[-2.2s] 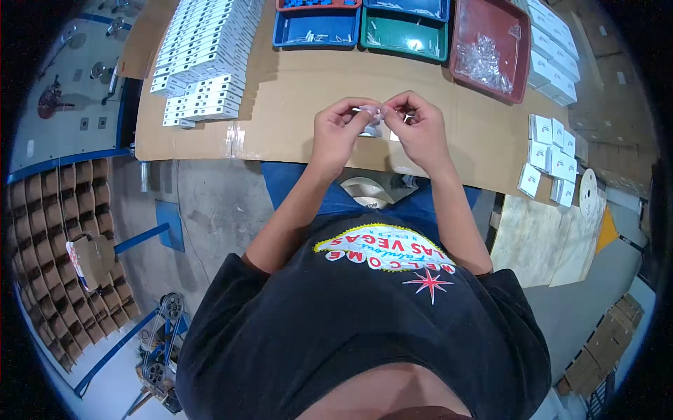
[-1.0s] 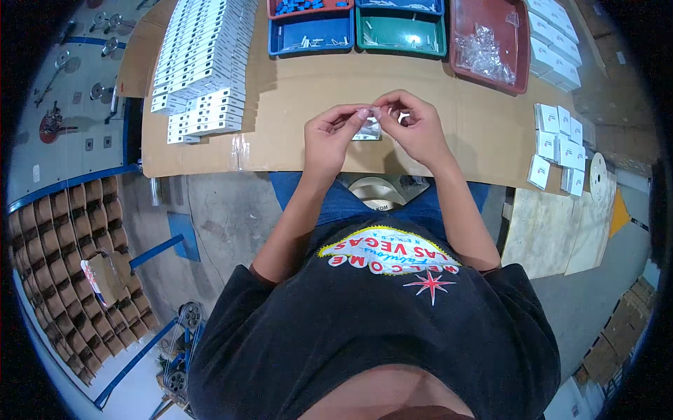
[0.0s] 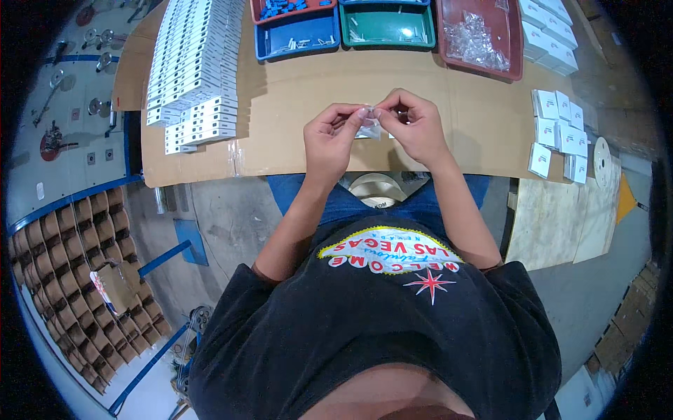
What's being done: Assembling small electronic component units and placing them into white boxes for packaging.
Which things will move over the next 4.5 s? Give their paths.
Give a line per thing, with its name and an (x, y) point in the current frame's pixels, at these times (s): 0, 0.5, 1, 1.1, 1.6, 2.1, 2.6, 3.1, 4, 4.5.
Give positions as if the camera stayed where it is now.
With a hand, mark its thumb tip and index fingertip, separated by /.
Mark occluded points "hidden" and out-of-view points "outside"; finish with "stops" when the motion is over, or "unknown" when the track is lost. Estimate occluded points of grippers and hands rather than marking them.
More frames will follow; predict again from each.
small clear plastic bag of parts: (370, 119) (366, 113) (367, 119) (368, 119) (368, 122) (363, 124) (376, 156) (370, 177) (375, 203) (369, 142)
left hand: (362, 113)/(365, 107) (359, 112)/(361, 102) (361, 114)/(361, 111) (360, 114)/(361, 110) (360, 120)/(363, 115) (348, 124)/(352, 123) (367, 155)/(367, 150) (359, 177)/(359, 174) (363, 208)/(364, 203) (340, 154)/(338, 141)
right hand: (378, 113)/(378, 113) (375, 107)/(375, 107) (373, 117)/(375, 116) (373, 114)/(375, 114) (374, 118)/(379, 115) (376, 123)/(379, 123) (385, 154)/(389, 155) (388, 175)/(378, 153) (385, 208)/(385, 202) (378, 128)/(372, 117)

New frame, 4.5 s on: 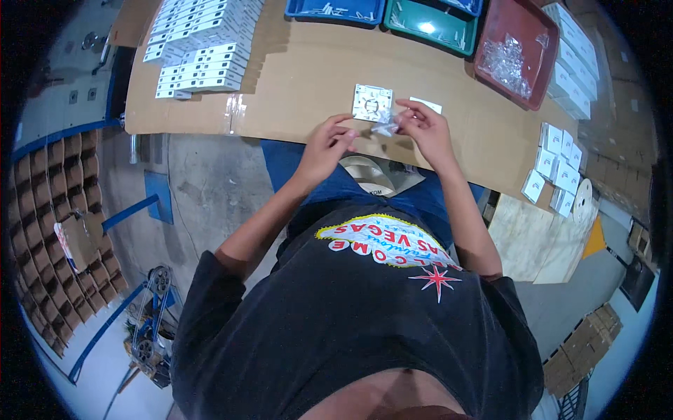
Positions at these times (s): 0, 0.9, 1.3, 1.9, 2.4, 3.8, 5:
small clear plastic bag of parts: (386, 128) (372, 107) (369, 110) (369, 109) (373, 107) stops
left hand: (352, 133)/(352, 119) (363, 105)/(361, 97) (361, 109)/(358, 105) (367, 115)/(364, 107) (363, 111)/(362, 103) (370, 121)/(363, 97) (372, 126)/(361, 86)
right hand: (399, 117)/(394, 105) (385, 105)/(382, 101) (379, 112)/(379, 107) (380, 115)/(376, 107) (383, 110)/(382, 107) (387, 127)/(386, 111) (424, 122)/(435, 120)

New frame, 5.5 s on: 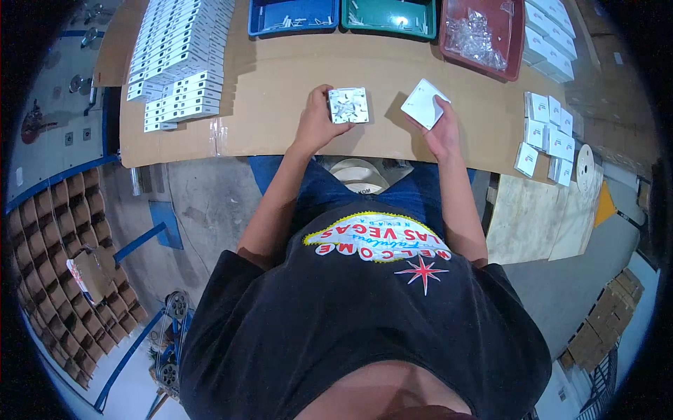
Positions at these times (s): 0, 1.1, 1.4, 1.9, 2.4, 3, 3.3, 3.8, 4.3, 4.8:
white square plastic box base: (348, 105) (349, 99) (343, 99) (350, 95) (353, 95) (352, 101) (355, 102) (353, 99) (385, 107) (366, 100)
white square lid with logo: (425, 104) (431, 95) (425, 95) (418, 89) (380, 98) (364, 101) (365, 101) (363, 96) (386, 115) (363, 99)
left hand: (351, 125)/(332, 90) (359, 99)/(335, 73) (355, 98)/(332, 74) (332, 81)/(343, 72) (322, 79)/(358, 69) (337, 85)/(364, 75) (339, 87)/(366, 80) (368, 101)/(363, 71) (378, 138)/(379, 95) (347, 99)/(358, 92)
right hand: (437, 97)/(425, 90) (473, 84)/(427, 65) (469, 80)/(418, 67) (455, 83)/(413, 58) (371, 135)/(380, 67) (363, 131)/(361, 72) (365, 130)/(362, 73) (364, 130)/(359, 76) (388, 127)/(393, 90) (391, 127)/(393, 101)

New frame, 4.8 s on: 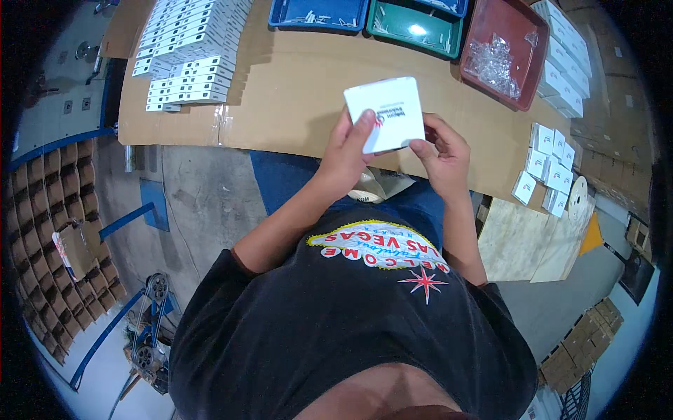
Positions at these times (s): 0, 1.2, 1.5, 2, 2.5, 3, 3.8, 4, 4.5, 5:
white square plastic box base: (384, 113) (367, 99) (360, 103) (368, 124) (373, 135) (387, 139) (396, 138) (397, 140) (373, 112) (370, 115)
white square lid with logo: (385, 115) (368, 115) (361, 120) (369, 136) (372, 146) (387, 150) (396, 149) (397, 149) (374, 113) (369, 124)
left hand: (366, 110)/(376, 103) (364, 127)/(364, 101) (360, 130)/(361, 102) (375, 146)/(375, 121) (378, 153)/(386, 123) (384, 159)/(397, 125) (382, 158)/(397, 128) (382, 157)/(398, 133) (366, 113)/(368, 100) (360, 116)/(364, 106)
right hand: (405, 145)/(410, 119) (395, 135)/(403, 122) (387, 143)/(398, 128) (393, 150)/(399, 121) (398, 147)/(404, 120) (403, 151)/(403, 131) (408, 152)/(413, 122) (412, 148)/(413, 124) (401, 129)/(400, 114) (380, 138)/(379, 128)

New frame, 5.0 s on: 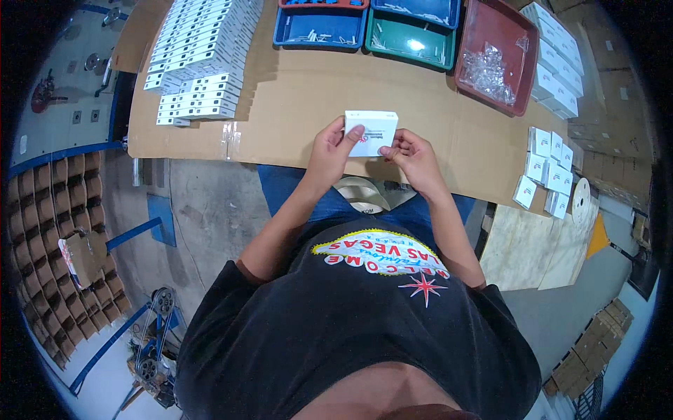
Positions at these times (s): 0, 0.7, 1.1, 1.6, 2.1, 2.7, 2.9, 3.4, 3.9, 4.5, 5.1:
white square plastic box base: (371, 128) (380, 127) (370, 125) (363, 168) (359, 176) (357, 185) (357, 183) (344, 134) (341, 123) stops
white square lid with logo: (370, 136) (382, 138) (375, 131) (369, 169) (358, 165) (352, 173) (350, 170) (373, 139) (393, 129) (387, 122) (387, 122)
left hand: (362, 129)/(365, 120) (375, 147)/(378, 126) (344, 116)/(378, 120) (348, 131)/(385, 145) (341, 129)/(373, 136) (345, 145)/(367, 149) (341, 148)/(362, 151) (316, 117)/(348, 108) (351, 133)/(320, 105) (355, 144)/(327, 104) (355, 144)/(329, 107)
right hand: (382, 149)/(381, 140) (396, 139)/(399, 117) (389, 144)/(405, 108) (357, 172)/(366, 148) (349, 149)/(359, 143) (344, 159)/(355, 155) (341, 158)/(354, 154) (383, 129)/(396, 130) (390, 152)/(398, 147) (373, 5)/outside (368, 6)/(356, 3)

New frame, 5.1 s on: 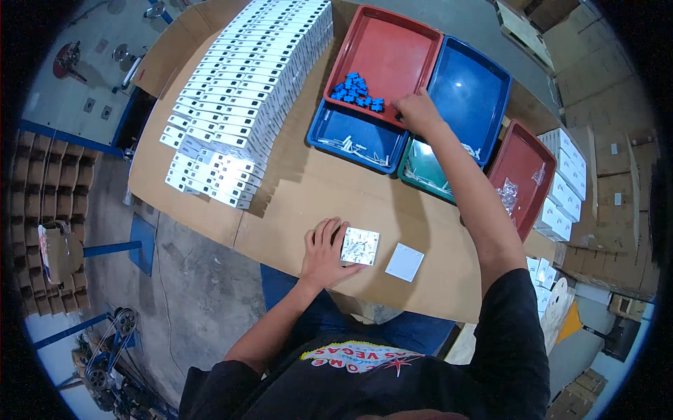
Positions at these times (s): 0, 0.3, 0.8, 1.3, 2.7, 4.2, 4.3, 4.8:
small blue plastic adapter: (399, 114) (395, 121) (421, 218) (426, 236) (352, 231) stops
right hand: (406, 116)/(396, 108) (396, 126)/(392, 112) (437, 223)/(410, 206) (443, 236)/(412, 223) (356, 241)/(356, 225) (354, 236)/(355, 222) (358, 237)/(359, 222) (417, 257)/(423, 258)

